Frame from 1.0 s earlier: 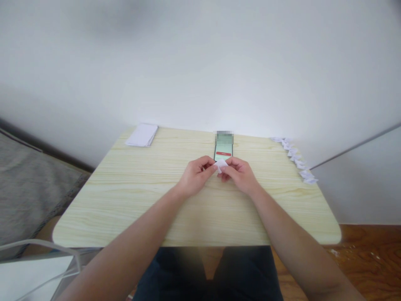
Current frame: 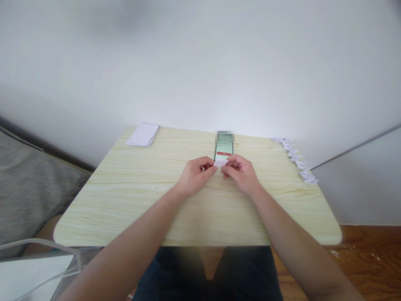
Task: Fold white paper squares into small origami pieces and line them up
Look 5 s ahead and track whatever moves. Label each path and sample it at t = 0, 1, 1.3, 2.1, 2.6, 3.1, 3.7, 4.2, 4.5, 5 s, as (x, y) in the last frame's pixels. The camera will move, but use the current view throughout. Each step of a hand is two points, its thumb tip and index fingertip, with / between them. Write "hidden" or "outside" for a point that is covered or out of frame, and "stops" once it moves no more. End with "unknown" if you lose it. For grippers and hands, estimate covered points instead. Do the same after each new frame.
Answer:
small folded white paper: (221, 163) (222, 168) stops
left hand: (217, 167)/(218, 169) (220, 170)/(220, 163) (220, 169)/(221, 167) (217, 170)/(219, 171) (218, 166)/(216, 164) (218, 166)/(216, 169) (220, 167)/(218, 170) (221, 168)/(219, 172) (221, 168)/(219, 172) (221, 174)/(215, 181)

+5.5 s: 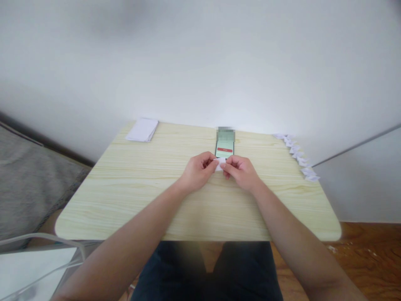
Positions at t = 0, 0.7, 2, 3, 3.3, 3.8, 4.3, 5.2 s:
small folded white paper: (221, 164) (221, 161) (222, 168) (219, 164) (220, 165) (223, 166) (221, 166) (216, 172)
left hand: (219, 162)/(218, 167) (220, 161)/(216, 168) (220, 166)/(214, 175) (218, 161)/(216, 156) (218, 161)/(216, 159) (222, 165)/(219, 162) (222, 166)/(219, 163) (211, 170)/(211, 172)

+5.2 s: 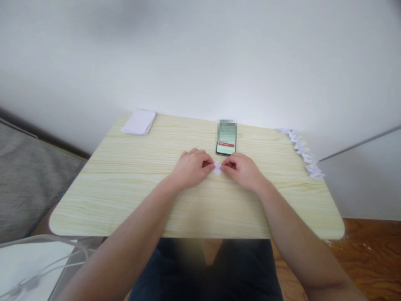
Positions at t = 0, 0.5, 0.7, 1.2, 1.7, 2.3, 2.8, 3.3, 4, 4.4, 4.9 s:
small folded white paper: (217, 168) (217, 168) (217, 169) (217, 169) (217, 169) (217, 168) (218, 169) (222, 159) (222, 166) stops
left hand: (212, 166)/(212, 168) (212, 165)/(210, 168) (212, 165)/(210, 168) (211, 166)/(216, 165) (211, 166)/(215, 166) (210, 166)/(218, 161) (212, 166)/(215, 165) (216, 161)/(215, 161) (215, 166)/(216, 167) (211, 166)/(213, 167) (214, 170)/(216, 169)
right hand: (223, 167)/(224, 170) (222, 163)/(225, 168) (223, 163)/(224, 167) (223, 165)/(225, 166) (221, 167)/(223, 166) (226, 166)/(222, 165) (224, 165)/(223, 167) (222, 164)/(222, 159) (226, 167)/(223, 166) stops

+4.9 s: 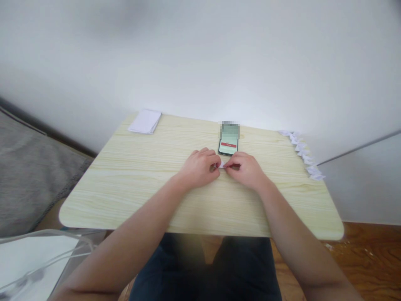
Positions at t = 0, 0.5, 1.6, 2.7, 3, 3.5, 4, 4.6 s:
left hand: (216, 169)/(218, 168) (217, 163)/(217, 166) (215, 164)/(216, 165) (216, 165)/(219, 165) (216, 165)/(219, 164) (216, 163)/(218, 165) (218, 162)/(216, 165) (219, 161)/(215, 165)
right hand: (229, 168)/(225, 169) (227, 164)/(227, 167) (230, 166)/(227, 165) (226, 165)/(226, 165) (226, 163)/(225, 164) (224, 163)/(222, 161) stops

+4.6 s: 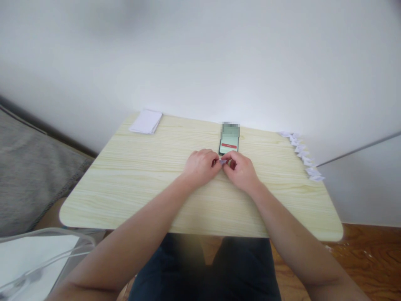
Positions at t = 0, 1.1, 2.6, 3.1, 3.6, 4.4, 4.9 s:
left hand: (219, 161)/(216, 166) (221, 158)/(222, 161) (220, 164)/(221, 165) (218, 164)/(221, 164) (217, 161)/(219, 161) (226, 163)/(224, 156) (225, 163)/(223, 158)

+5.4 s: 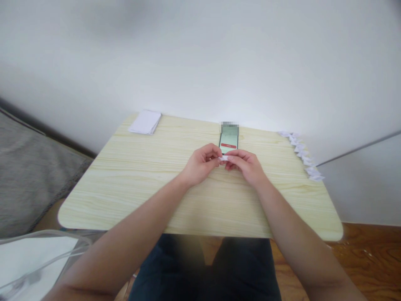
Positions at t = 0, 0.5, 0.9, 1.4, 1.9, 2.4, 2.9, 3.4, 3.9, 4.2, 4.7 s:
small folded white paper: (224, 158) (224, 159) (225, 158) (225, 158) (224, 159) (224, 159) (224, 157) (222, 155) (223, 157) (223, 158) (257, 147)
left hand: (223, 161)/(222, 158) (222, 160)/(219, 157) (223, 157)/(222, 160) (221, 157)/(222, 160) (224, 159)/(224, 161) (222, 157)/(222, 160) (219, 154)/(219, 158) (216, 153)/(218, 151) (219, 155)/(219, 154) (218, 157)/(218, 157) (221, 158)/(219, 157)
right hand: (228, 158)/(225, 156) (227, 159)/(226, 158) (226, 159)/(225, 159) (226, 159)/(226, 160) (227, 159)/(227, 161) (227, 159)/(228, 162) (228, 158)/(228, 161) (230, 158)/(229, 156) (229, 157)/(231, 158) (230, 159)/(230, 159) (264, 148)/(263, 149)

